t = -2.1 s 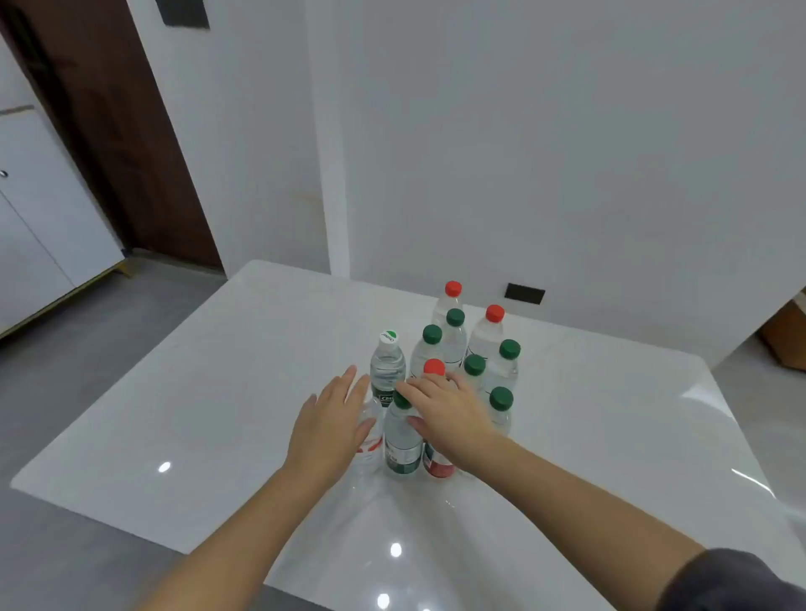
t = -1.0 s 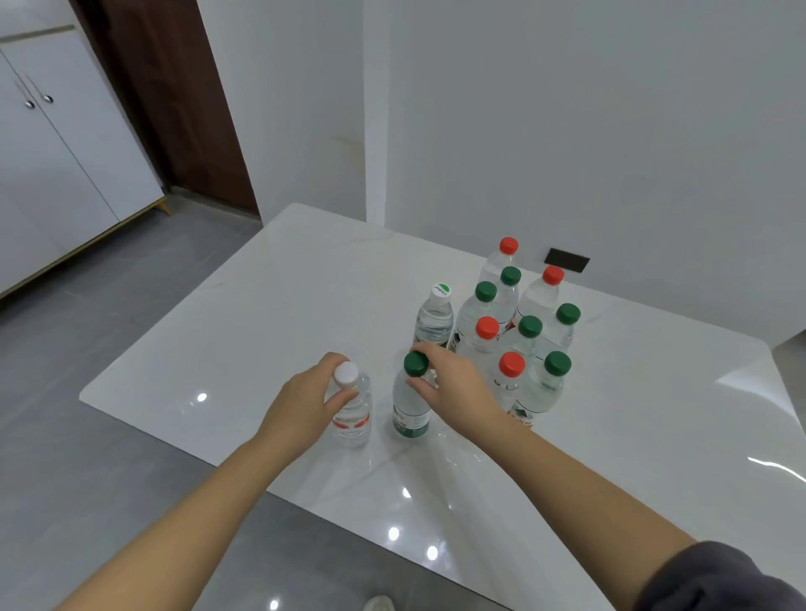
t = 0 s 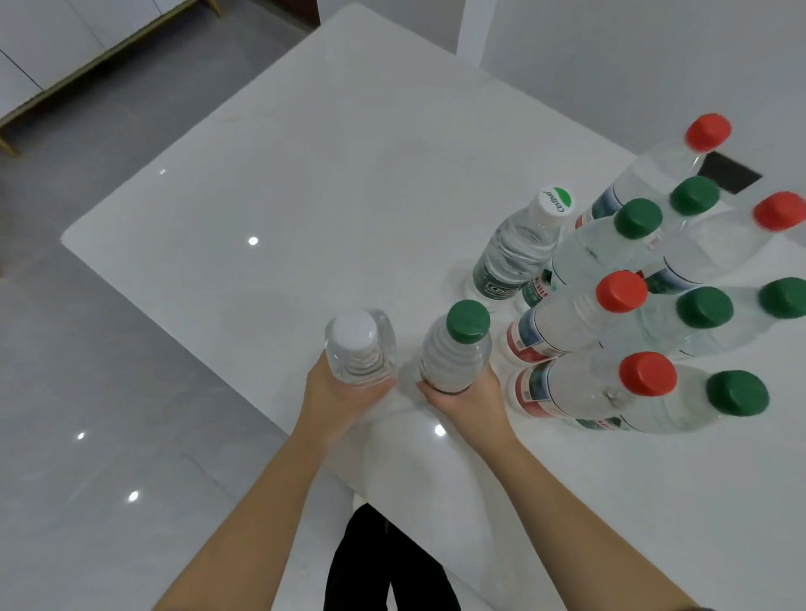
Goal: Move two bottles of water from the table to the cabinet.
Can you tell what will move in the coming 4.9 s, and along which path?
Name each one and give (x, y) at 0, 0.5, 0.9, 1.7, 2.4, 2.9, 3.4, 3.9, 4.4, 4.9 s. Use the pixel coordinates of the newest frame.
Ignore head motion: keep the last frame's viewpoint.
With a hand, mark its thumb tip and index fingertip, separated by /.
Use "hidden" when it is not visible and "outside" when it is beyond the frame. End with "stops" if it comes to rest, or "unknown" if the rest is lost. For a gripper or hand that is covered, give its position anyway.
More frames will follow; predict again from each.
white-capped Wahaha water bottle: (360, 349) (189, 149) hidden hidden hidden hidden outside outside outside outside
green-capped water bottle: (455, 349) (456, 167) hidden hidden hidden hidden outside outside outside outside
left hand: (396, 378)/(369, 360) (315, 312)/(234, 252) unknown
right hand: (416, 382)/(441, 355) (373, 323)/(427, 238) unknown

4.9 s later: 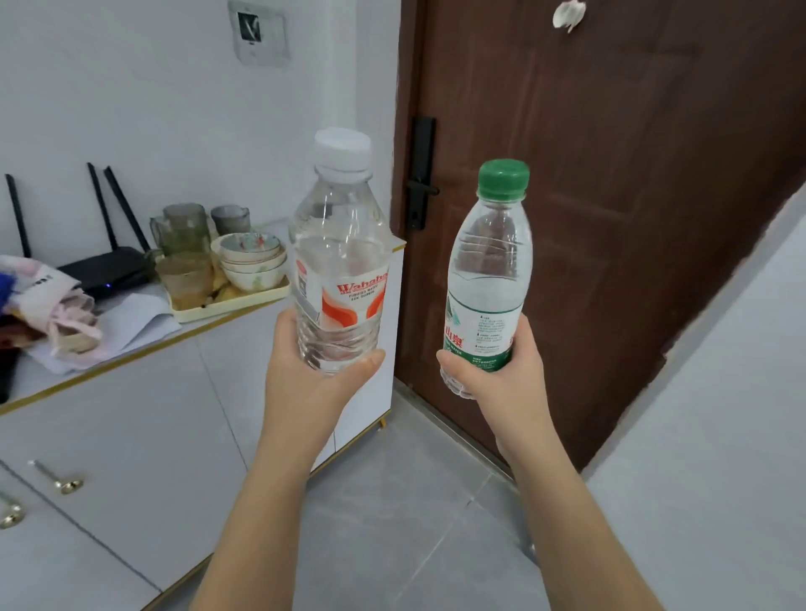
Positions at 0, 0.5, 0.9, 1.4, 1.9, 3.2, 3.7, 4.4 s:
white-capped Wahaha water bottle: (341, 258) (356, 182) (352, 188) (339, 198) (337, 209) (319, 184) stops
green-capped water bottle: (486, 280) (456, 188) (424, 182) (381, 194) (365, 198) (338, 176) stops
left hand: (383, 352)/(337, 303) (397, 238)/(365, 212) (387, 223)/(360, 208) (360, 222)/(340, 209) (355, 230)/(337, 218) (334, 203)/(318, 200) (330, 200)/(315, 202) (331, 210)/(310, 207)
right hand: (438, 357)/(477, 306) (432, 241)/(450, 209) (411, 224)/(421, 199) (371, 223)/(380, 203) (358, 225)/(364, 210) (341, 204)/(348, 202) (340, 203)/(340, 205) (340, 207)/(342, 205)

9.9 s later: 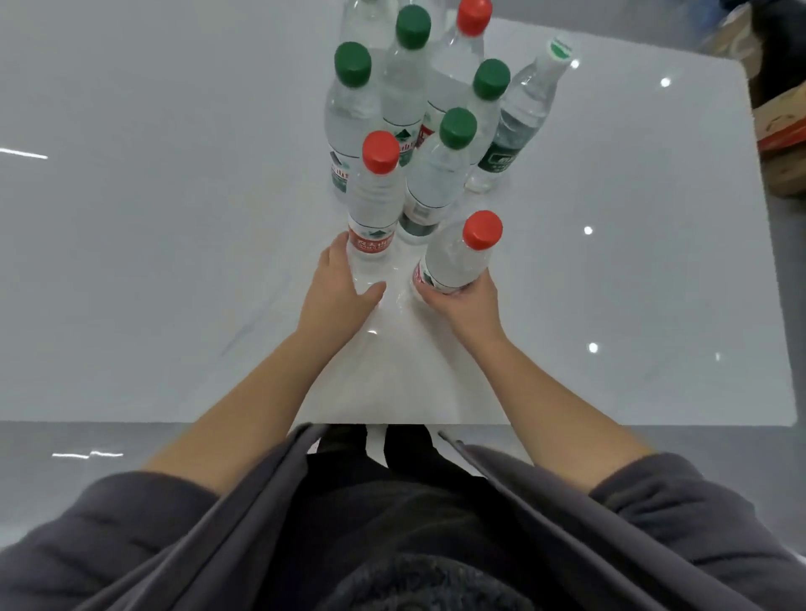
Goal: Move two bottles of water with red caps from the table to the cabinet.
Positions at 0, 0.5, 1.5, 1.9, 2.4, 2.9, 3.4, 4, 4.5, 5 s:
red-capped water bottle: (375, 199) (367, 227) (467, 361) (599, 582) outside hidden hidden hidden hidden hidden
red-capped water bottle: (455, 257) (467, 289) (527, 424) outside outside hidden hidden hidden hidden hidden
left hand: (382, 284)/(346, 234) (387, 268)/(364, 227) (459, 395)/(451, 359) (552, 591)/(569, 550) outside unknown
right hand: (415, 280)/(444, 255) (422, 305)/(451, 288) (473, 419)/(499, 407) outside outside unknown

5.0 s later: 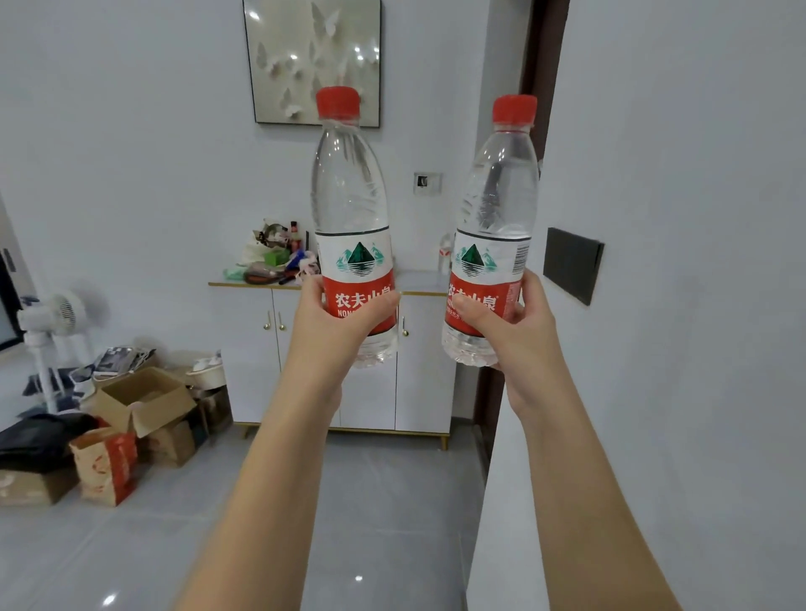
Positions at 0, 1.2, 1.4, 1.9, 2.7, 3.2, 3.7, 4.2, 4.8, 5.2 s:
red-capped water bottle: (353, 231) (388, 207) (396, 207) (408, 211) (421, 230) (419, 256) (422, 262) (422, 256) stops
red-capped water bottle: (491, 233) (456, 208) (456, 202) (463, 209) (454, 233) (444, 256) (441, 262) (435, 257) stops
left hand: (397, 294)/(353, 263) (403, 235)/(387, 223) (411, 231)/(395, 222) (421, 230)/(407, 224) (429, 245)/(422, 237) (426, 266)/(420, 264) (428, 271)/(422, 266) (427, 266)/(420, 261) stops
right hand: (454, 297)/(492, 257) (433, 232)/(449, 219) (435, 225)/(449, 213) (445, 229)/(457, 218) (440, 247)/(450, 238) (435, 267)/(442, 261) (433, 271)/(441, 266) (430, 268)/(438, 265) stops

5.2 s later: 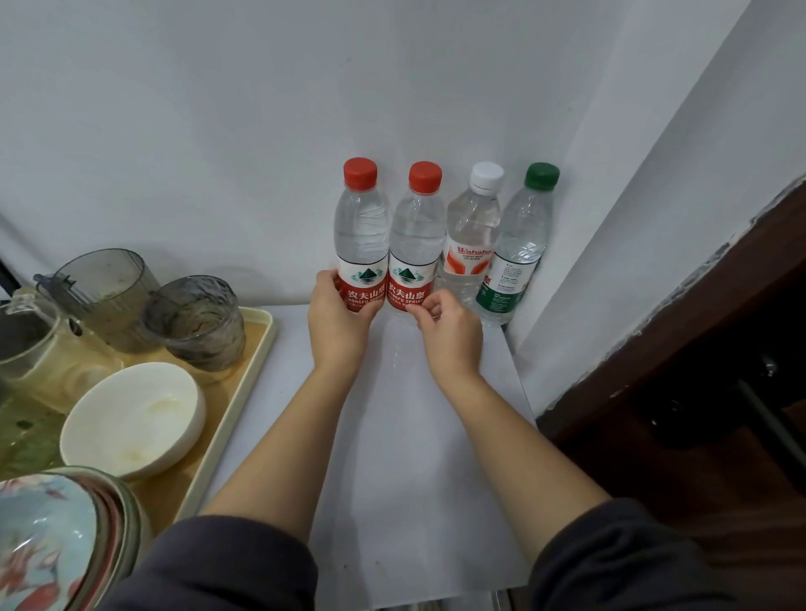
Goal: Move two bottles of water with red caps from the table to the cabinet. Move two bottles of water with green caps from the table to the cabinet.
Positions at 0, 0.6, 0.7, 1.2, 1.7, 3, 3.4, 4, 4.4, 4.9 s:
left hand: (382, 298)/(347, 277) (384, 372)/(327, 321) (384, 402)/(323, 348) outside outside unknown
right hand: (410, 305)/(424, 312) (419, 365)/(432, 338) (422, 386)/(432, 344) outside/(320, 523) outside unknown

